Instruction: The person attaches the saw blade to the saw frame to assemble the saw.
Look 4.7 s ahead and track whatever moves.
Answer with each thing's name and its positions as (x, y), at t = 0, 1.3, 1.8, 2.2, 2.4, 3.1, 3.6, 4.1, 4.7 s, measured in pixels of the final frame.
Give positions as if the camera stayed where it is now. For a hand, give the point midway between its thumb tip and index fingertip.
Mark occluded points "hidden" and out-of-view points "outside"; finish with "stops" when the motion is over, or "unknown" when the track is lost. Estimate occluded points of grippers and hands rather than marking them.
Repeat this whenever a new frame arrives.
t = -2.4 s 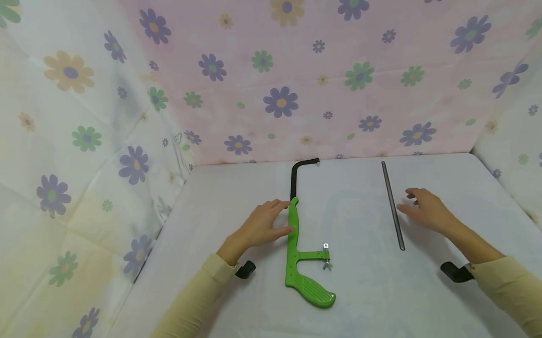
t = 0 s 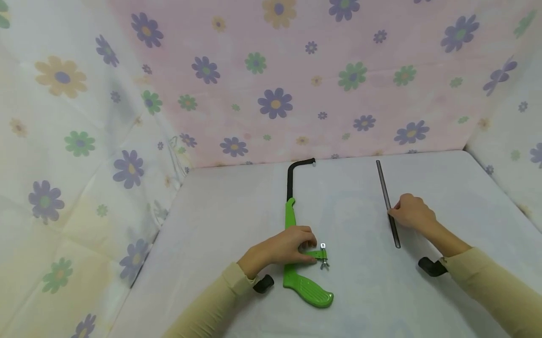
gray metal saw blade: (388, 204) (387, 203) (385, 204) (378, 197) (373, 195) (359, 197) (348, 196) (339, 198) (332, 198)
right hand: (390, 214) (384, 212) (380, 212) (374, 206) (368, 205) (355, 206) (346, 205) (336, 205) (329, 205)

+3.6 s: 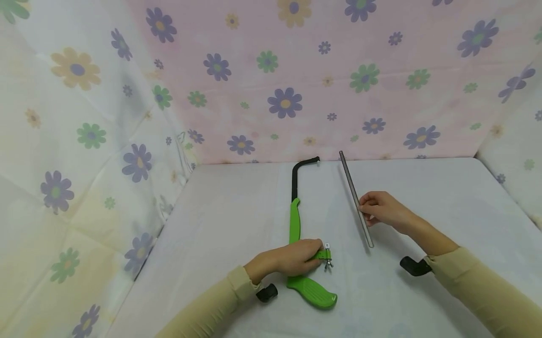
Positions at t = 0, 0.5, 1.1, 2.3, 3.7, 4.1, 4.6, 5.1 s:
gray metal saw blade: (356, 199) (347, 200) (339, 201) (335, 203) (331, 207) (329, 207) (326, 206) (325, 206)
right hand: (353, 208) (343, 208) (336, 207) (332, 214) (327, 218) (325, 219) (323, 219) (320, 219)

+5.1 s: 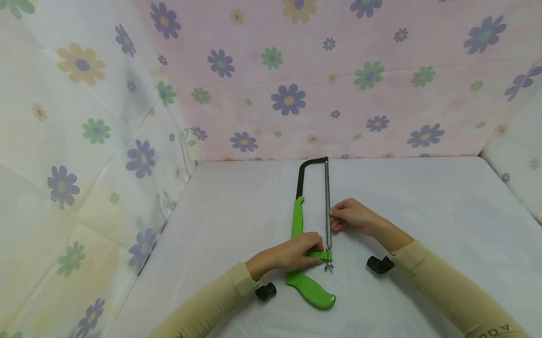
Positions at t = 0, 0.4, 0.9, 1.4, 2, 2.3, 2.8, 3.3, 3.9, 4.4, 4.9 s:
right hand: (323, 216) (322, 217) (323, 216) (322, 216) (331, 228) (331, 249) (330, 262) (331, 265) (334, 271) stops

